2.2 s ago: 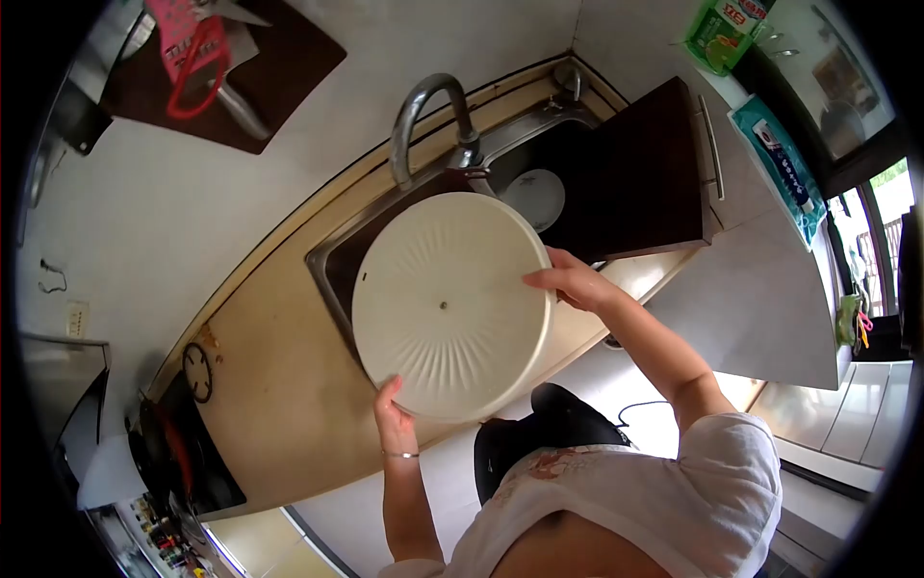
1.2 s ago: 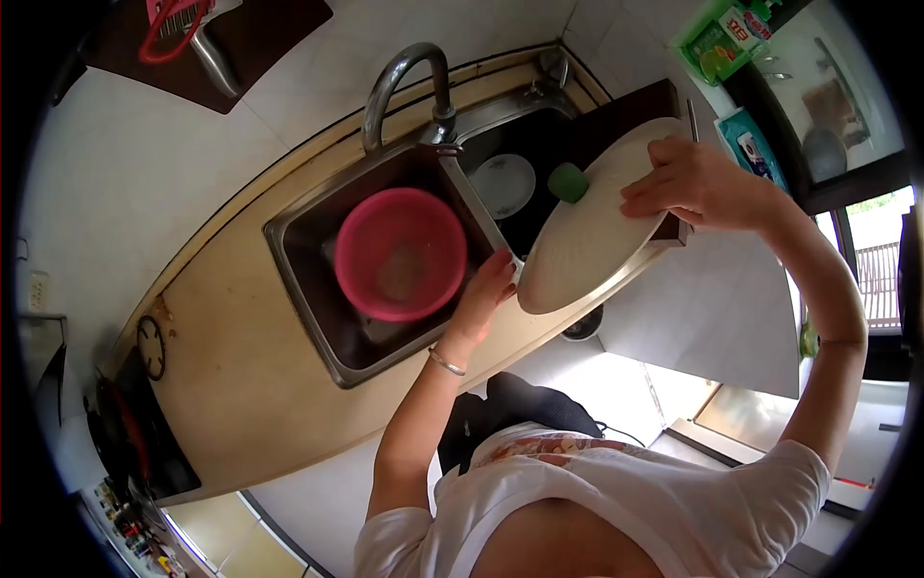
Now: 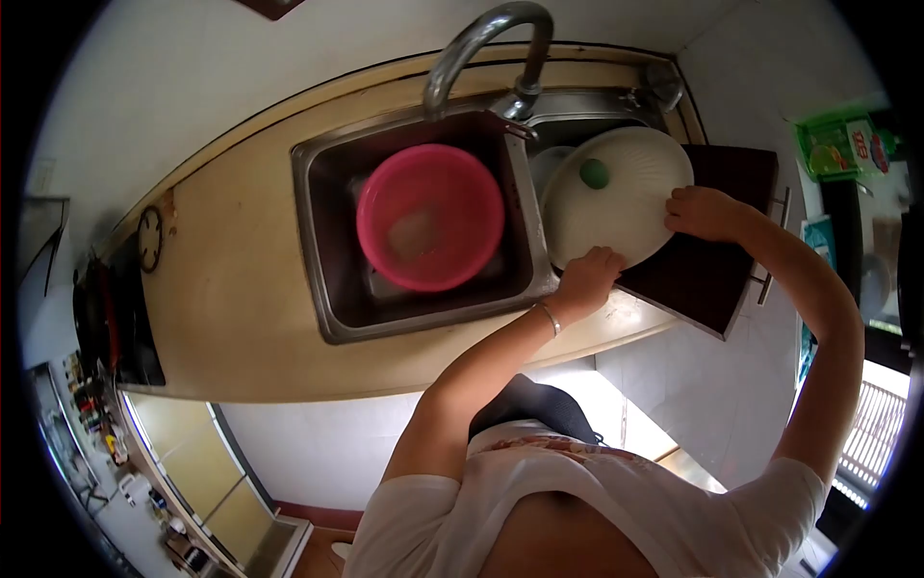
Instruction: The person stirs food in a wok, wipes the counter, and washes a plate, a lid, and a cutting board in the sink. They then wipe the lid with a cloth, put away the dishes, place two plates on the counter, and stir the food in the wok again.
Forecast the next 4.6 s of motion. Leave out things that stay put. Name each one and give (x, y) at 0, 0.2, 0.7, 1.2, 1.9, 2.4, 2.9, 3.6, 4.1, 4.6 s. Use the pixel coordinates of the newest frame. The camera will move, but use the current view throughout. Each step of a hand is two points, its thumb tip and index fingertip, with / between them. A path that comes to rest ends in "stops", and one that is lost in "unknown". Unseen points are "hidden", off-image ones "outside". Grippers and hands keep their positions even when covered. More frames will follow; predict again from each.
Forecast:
steel lid with black knob: hidden hidden hidden (108, 386) (108, 386) (108, 381) (114, 406) (124, 490) (111, 428) (208, 317)
left hand: (617, 274)/(619, 266) (616, 275)/(619, 267) (546, 342)/(545, 338) (232, 473)/(230, 471) (118, 446)/(115, 445) (102, 384)/(91, 377) (104, 409)/(99, 402) (119, 492)/(116, 483) (109, 453)/(106, 442) (187, 355)/(195, 339)
right hand: (683, 227)/(678, 224) (679, 225)/(676, 222) (622, 199)/(619, 197) (356, 302)/(377, 300) (226, 298)/(230, 285) (224, 460)/(227, 459) (250, 492)/(251, 492) (342, 519)/(347, 518) (335, 503)/(336, 499) (457, 385)/(464, 376)

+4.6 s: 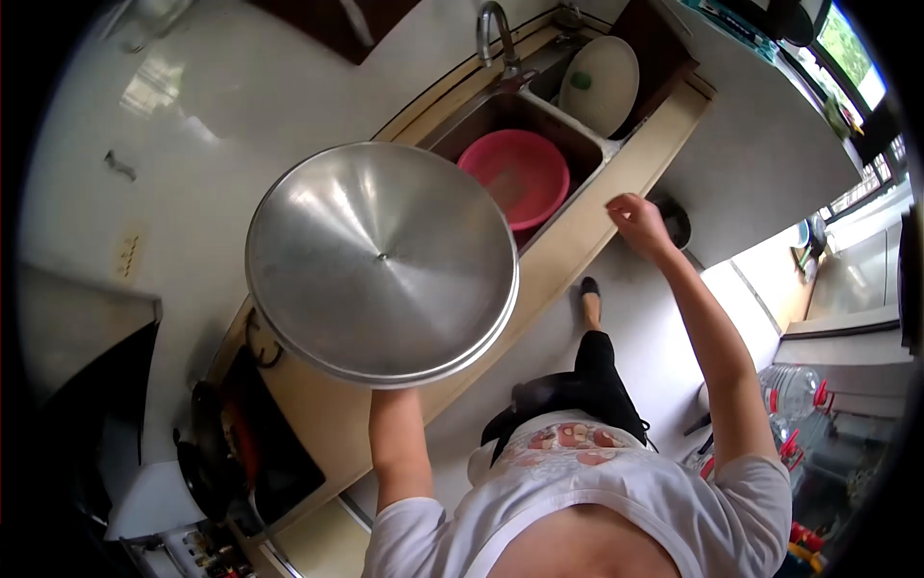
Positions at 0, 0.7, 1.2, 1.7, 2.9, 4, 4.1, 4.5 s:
steel lid with black knob: (383, 263) (448, 218) (466, 206) (481, 216) (494, 219) (472, 206) (466, 201) (455, 177)
small beige dishcloth: (504, 188) (512, 199) (482, 170) (510, 172) (513, 193) (526, 187) (524, 186) (514, 169)
left hand: (374, 279)/(381, 259) (452, 229)/(456, 224) (471, 205)/(475, 202) (480, 207)/(484, 204) (485, 211)/(491, 209) (468, 191)/(474, 190) (462, 184)/(468, 182) (444, 160)/(447, 159)
right hand: (611, 214)/(610, 208) (511, 193)/(515, 192) (487, 152)/(480, 154) (513, 185)/(507, 181) (536, 210)/(520, 211) (548, 200)/(538, 202) (543, 198)/(536, 198) (517, 176)/(510, 179)

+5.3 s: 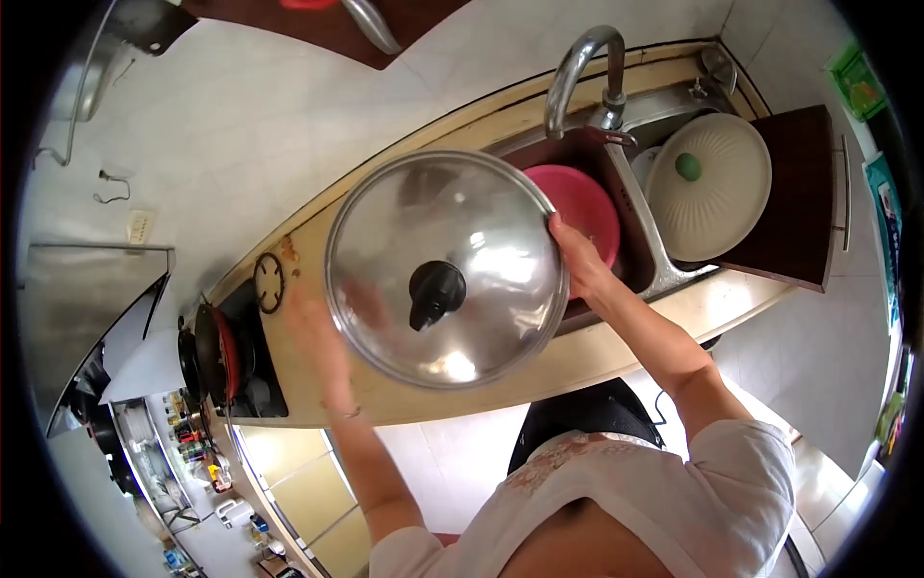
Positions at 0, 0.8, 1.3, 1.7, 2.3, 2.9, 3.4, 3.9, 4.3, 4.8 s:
steel lid with black knob: (446, 269) (440, 256) (461, 243) (492, 261) (481, 241) (490, 251) (492, 250) (469, 247) (462, 258) (471, 242)
small beige dishcloth: hidden (554, 249) (494, 290) (424, 192) (525, 274) (484, 153) (511, 236) (557, 269) (565, 244) (558, 265)
left hand: (314, 299)/(295, 286) (362, 302)/(375, 281) (404, 280)/(422, 272) (429, 281)/(443, 279) (420, 273)/(429, 273) (416, 281)/(427, 279) (423, 279)/(439, 269) (389, 285)/(407, 268) (391, 299)/(403, 285) (427, 280)/(434, 285)
right hand: (554, 214)/(524, 222) (561, 242)/(565, 229) (501, 322)/(502, 302) (439, 224)/(432, 209) (531, 317)/(521, 289) (500, 160)/(483, 147) (512, 271)/(501, 248) (570, 292)/(562, 277) (558, 241)/(561, 229) (563, 262)/(556, 249)

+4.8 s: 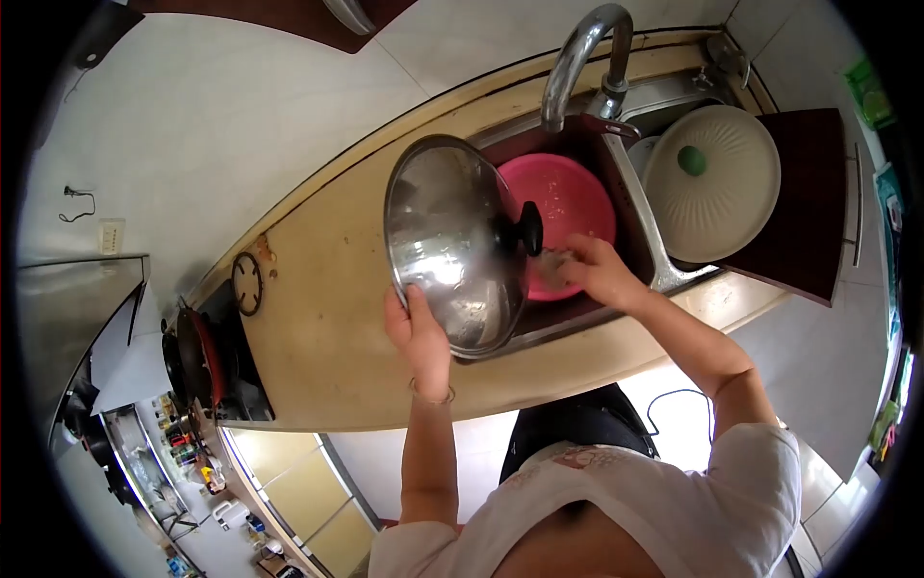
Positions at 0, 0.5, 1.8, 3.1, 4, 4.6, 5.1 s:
steel lid with black knob: (456, 246) (494, 237) (412, 234) (737, 260) (734, 176) (722, 179) (716, 179)
small beige dishcloth: (552, 267) (423, 275) (528, 247) (558, 259) (558, 259) (556, 244) (536, 239)
left hand: (408, 289)/(417, 294) (468, 275)/(453, 255) (373, 335)/(381, 326) (635, 306)/(645, 289) (644, 230)/(640, 221) (545, 253)/(541, 250) (557, 228)/(557, 236)
right hand: (559, 268)/(550, 251) (425, 276)/(415, 267) (522, 224)/(522, 228) (841, 269)/(826, 263) (799, 143)/(797, 145) (767, 141)/(771, 144) (711, 156)/(717, 152)

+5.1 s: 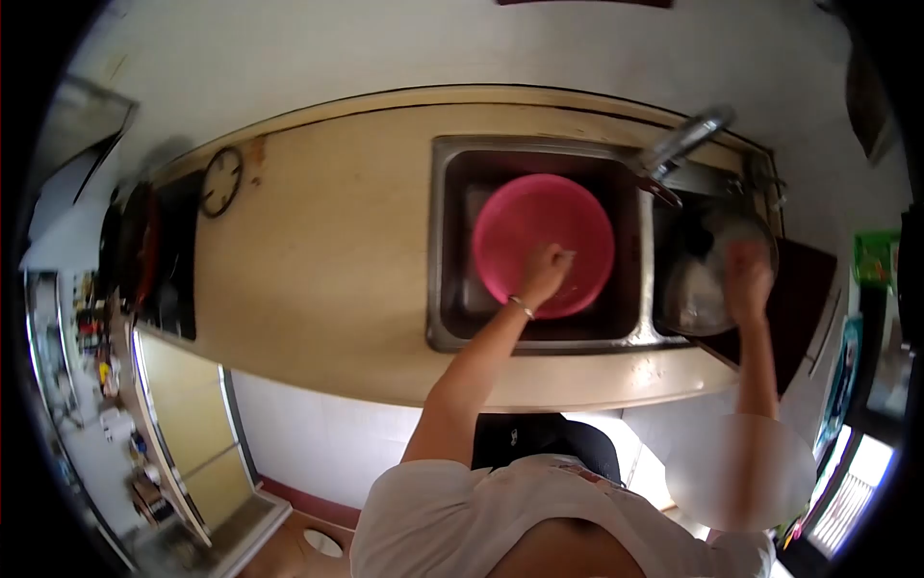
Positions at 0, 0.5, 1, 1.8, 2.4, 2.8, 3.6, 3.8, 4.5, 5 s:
small beige dishcloth: (556, 256) (569, 253) (550, 245) (529, 261) (541, 232) (564, 216) (501, 310) (501, 340) (277, 424) (227, 406)
left hand: (569, 253)/(564, 259) (531, 229)/(544, 231) (537, 228)/(552, 216) (537, 248)/(568, 246) (541, 224)/(550, 218) (546, 219)/(547, 215) (470, 286)/(475, 288) (437, 333)/(424, 316) (259, 427)/(280, 407) (273, 420)/(262, 414)
right hand: (730, 250)/(734, 248) (602, 220)/(591, 216) (550, 242)/(548, 214) (523, 254)/(524, 249) (537, 214)/(535, 225) (547, 182)/(545, 193) (527, 318)/(516, 301) (538, 340)/(529, 326) (287, 465)/(282, 440) (231, 427)/(238, 422)

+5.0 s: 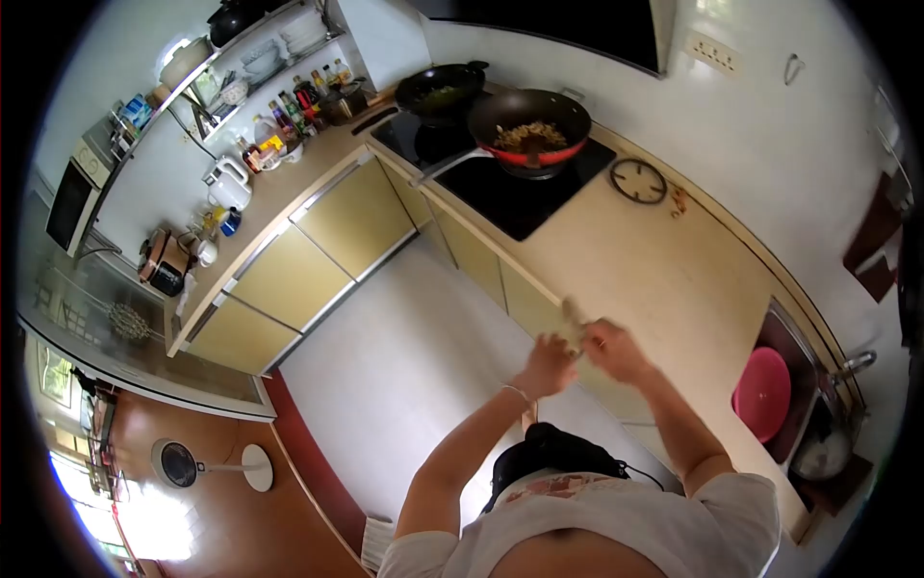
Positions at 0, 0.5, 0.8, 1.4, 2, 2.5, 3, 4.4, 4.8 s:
small beige dishcloth: (575, 322) (467, 285) (412, 265) (284, 220) (284, 176) (290, 189) stops
left hand: (572, 372)/(570, 358) (484, 263)/(485, 246) (388, 247)/(366, 227) (276, 216)/(276, 208) (278, 169)/(273, 162) (269, 169)/(268, 164) (284, 143)/(285, 144) (287, 76)/(287, 77) (292, 51)/(294, 50)
right hand: (585, 342)/(591, 344) (485, 270)/(474, 269) (391, 227)/(374, 234) (310, 206)/(315, 213) (332, 171)/(337, 175) (302, 101)/(305, 102) (285, 108)/(292, 112) (317, 47)/(326, 51) (318, 8)/(327, 18)

